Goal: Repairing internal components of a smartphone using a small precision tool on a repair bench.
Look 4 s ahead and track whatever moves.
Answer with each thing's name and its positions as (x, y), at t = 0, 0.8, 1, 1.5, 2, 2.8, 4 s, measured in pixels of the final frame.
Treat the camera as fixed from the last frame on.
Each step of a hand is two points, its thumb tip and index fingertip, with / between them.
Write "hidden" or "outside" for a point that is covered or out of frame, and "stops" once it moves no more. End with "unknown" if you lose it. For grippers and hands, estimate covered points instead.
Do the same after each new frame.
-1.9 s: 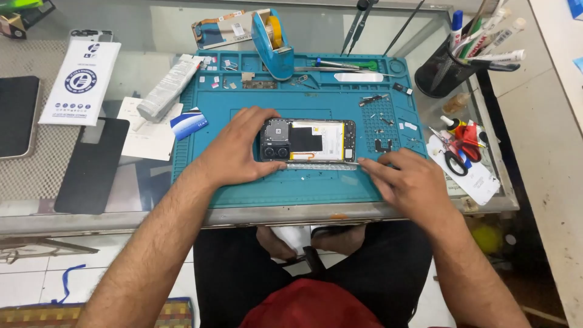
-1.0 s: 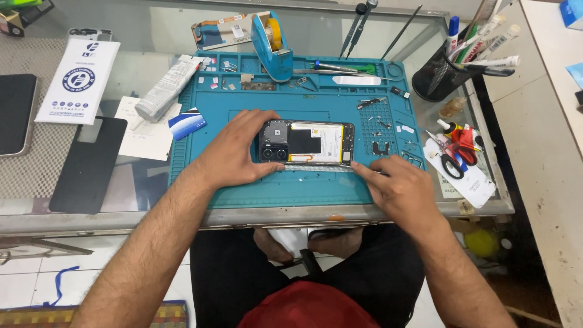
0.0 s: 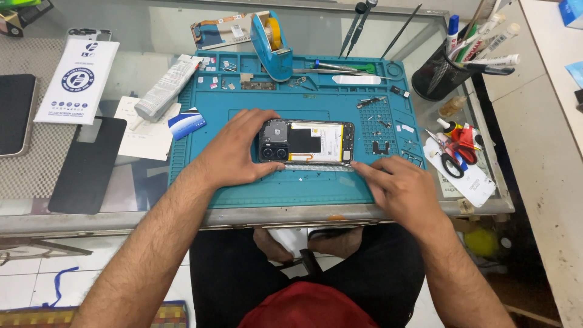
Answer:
thin metal precision tool: (350, 165) (349, 166) (350, 165) (350, 167) (349, 166) (335, 176) (366, 191)
left hand: (278, 169)/(279, 118) (280, 167)/(275, 122) (280, 167)/(274, 123) (279, 166)/(275, 125) (281, 168)/(275, 125) (282, 167)/(275, 123) (322, 243)/(308, 243)
right hand: (366, 172)/(353, 170) (360, 175)/(353, 167) (361, 171)/(356, 169) (357, 171)/(353, 167) (352, 170)/(350, 168) (335, 179)/(335, 176) (372, 197)/(365, 186)

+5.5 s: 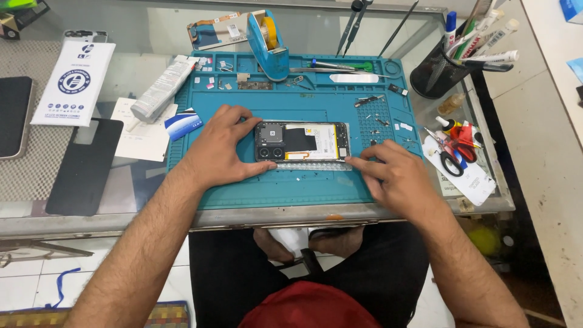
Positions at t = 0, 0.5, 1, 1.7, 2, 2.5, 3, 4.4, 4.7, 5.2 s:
right hand: (362, 166)/(349, 164) (366, 166)/(348, 166) (360, 167)/(343, 167) (367, 166)/(347, 167) (364, 168)/(345, 167) (365, 170)/(344, 166) (363, 170)/(343, 166) (362, 170)/(345, 162) (356, 170)/(347, 165) (347, 170)/(343, 161)

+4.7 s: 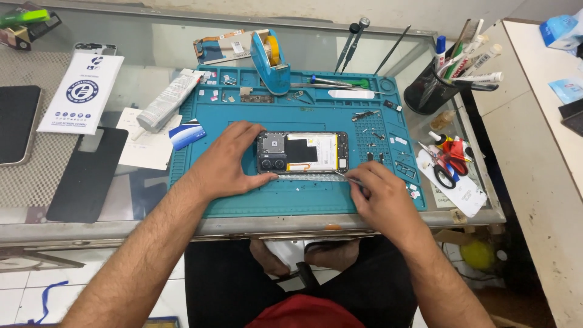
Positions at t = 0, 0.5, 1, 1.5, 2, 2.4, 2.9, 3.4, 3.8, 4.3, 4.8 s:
thin metal precision tool: (348, 178) (345, 177) (343, 175) (339, 178) (337, 171) (335, 174) (338, 175) (335, 172) (336, 176) (339, 178) (334, 180)
right hand: (354, 182)/(345, 176) (346, 181)/(341, 172) (343, 181)/(339, 175) (340, 184)/(335, 177) (346, 178)/(340, 174) (336, 177)/(335, 175) (340, 177)/(337, 171) (342, 179)/(339, 173) (337, 179)/(334, 174) (337, 179)/(334, 174) (331, 181)/(328, 171)

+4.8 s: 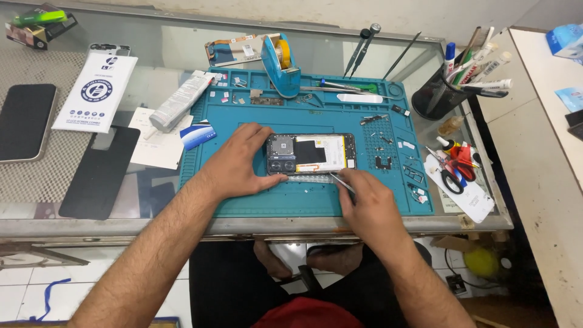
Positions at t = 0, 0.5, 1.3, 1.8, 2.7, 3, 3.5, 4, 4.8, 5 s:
thin metal precision tool: (343, 183) (345, 182) (337, 175) (337, 176) (342, 183) (331, 180) (334, 179) (330, 179) (335, 181) (328, 176)

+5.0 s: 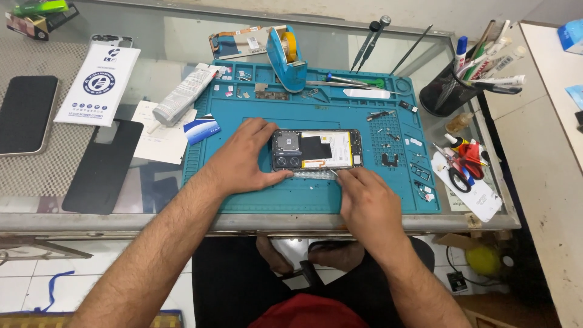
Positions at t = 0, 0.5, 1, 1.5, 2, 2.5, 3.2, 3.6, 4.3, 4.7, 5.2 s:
thin metal precision tool: (334, 173) (340, 176) (337, 176) (340, 178) (330, 180) (334, 178) (333, 176) (330, 176) (331, 177) (328, 177) (322, 176)
right hand: (343, 181)/(338, 174) (343, 180)/(339, 174) (341, 180)/(338, 175) (339, 181)/(337, 175) (325, 185)/(325, 172) (335, 181)/(330, 171) (337, 184)/(331, 173) (336, 182)/(328, 172) (339, 183)/(329, 174) (328, 185)/(324, 174) (329, 183)/(323, 179)

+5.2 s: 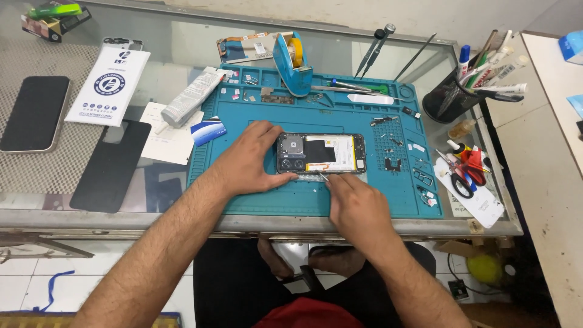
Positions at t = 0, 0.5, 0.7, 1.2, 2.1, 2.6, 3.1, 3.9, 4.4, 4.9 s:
thin metal precision tool: (326, 179) (326, 175) (326, 179) (325, 178) (339, 187) (375, 201) (409, 183) (416, 155) (420, 138) (331, 176)
right hand: (332, 186)/(327, 182) (334, 182)/(332, 179) (328, 186)/(329, 181) (329, 185)/(327, 181) (340, 192)/(332, 192) (376, 203)/(371, 199) (406, 180)/(411, 178) unknown

